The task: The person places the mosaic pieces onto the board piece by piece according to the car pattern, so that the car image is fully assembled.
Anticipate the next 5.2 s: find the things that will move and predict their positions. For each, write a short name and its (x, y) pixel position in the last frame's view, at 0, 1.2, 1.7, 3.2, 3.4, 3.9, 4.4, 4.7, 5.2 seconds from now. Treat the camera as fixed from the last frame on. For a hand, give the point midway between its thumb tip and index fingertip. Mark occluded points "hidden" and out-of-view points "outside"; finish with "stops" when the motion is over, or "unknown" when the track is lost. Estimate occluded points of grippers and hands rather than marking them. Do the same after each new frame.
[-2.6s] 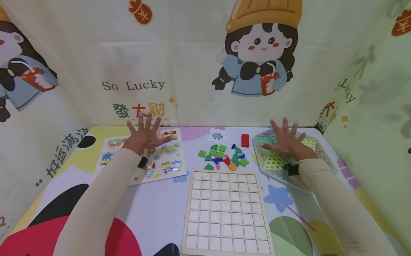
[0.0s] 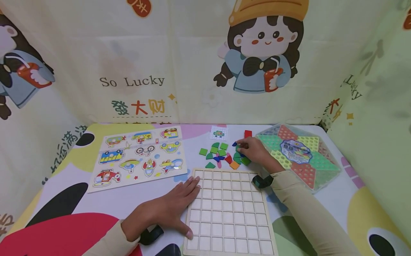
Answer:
dark green quarter-circle mosaic piece: (239, 149) (237, 148) (233, 152) (219, 184) (218, 189) (217, 194) stops
right hand: (238, 147) (237, 148) (234, 152) (220, 184) (217, 188) (216, 194) (216, 195) (216, 195) (222, 186)

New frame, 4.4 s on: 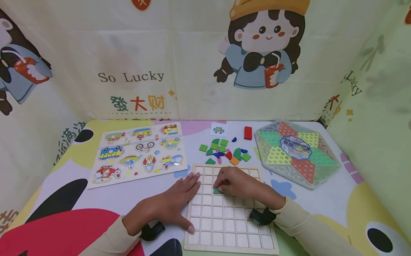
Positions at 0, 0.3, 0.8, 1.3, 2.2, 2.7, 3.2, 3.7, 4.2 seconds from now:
right hand: (216, 192) (217, 191) (222, 183) (233, 175) (248, 156) (246, 156) (244, 156) (243, 157) (242, 159)

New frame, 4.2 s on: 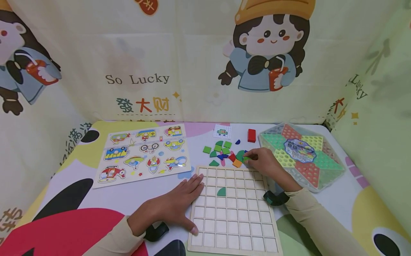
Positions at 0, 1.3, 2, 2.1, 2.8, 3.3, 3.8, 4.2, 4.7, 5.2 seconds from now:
light green square mosaic piece: (247, 160) (238, 173) (233, 184) (232, 186) (231, 192) stops
right hand: (246, 161) (239, 172) (233, 184) (232, 186) (228, 192) (228, 191) (227, 191) (232, 179) (240, 167) (243, 158)

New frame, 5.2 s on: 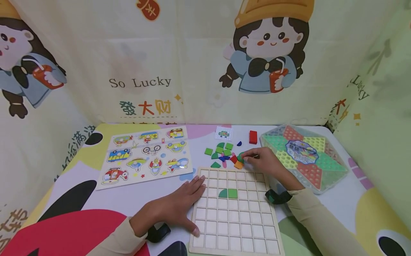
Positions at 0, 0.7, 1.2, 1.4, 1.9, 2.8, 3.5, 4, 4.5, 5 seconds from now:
dark green quarter-circle mosaic piece: (241, 155) (242, 154) (241, 155) (242, 155) (244, 155) (246, 156) (247, 161) (245, 169) (241, 181) (241, 189)
right hand: (244, 159) (243, 154) (242, 155) (243, 155) (245, 156) (247, 159) (248, 162) (247, 171) (242, 182) (241, 189)

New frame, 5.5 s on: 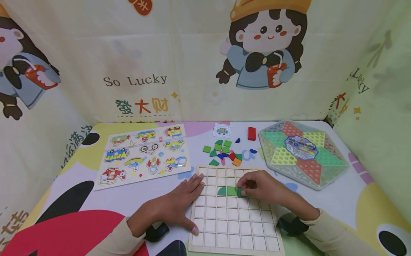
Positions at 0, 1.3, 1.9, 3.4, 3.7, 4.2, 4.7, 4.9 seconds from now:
right hand: (240, 193) (238, 184) (241, 168) (238, 157) stops

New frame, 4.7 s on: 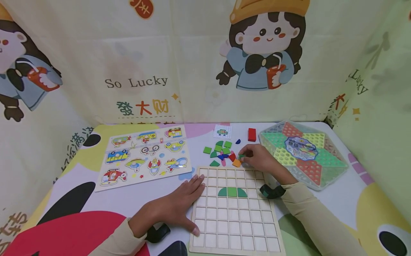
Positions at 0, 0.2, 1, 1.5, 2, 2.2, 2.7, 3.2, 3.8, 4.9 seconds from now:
dark green quarter-circle mosaic piece: (242, 156) (242, 156) (239, 158) (231, 163) (220, 179) (215, 190) (213, 197) (212, 202) stops
right hand: (241, 159) (241, 158) (239, 159) (232, 164) (220, 181) (216, 190) (213, 199) (211, 203) (211, 204) (217, 187)

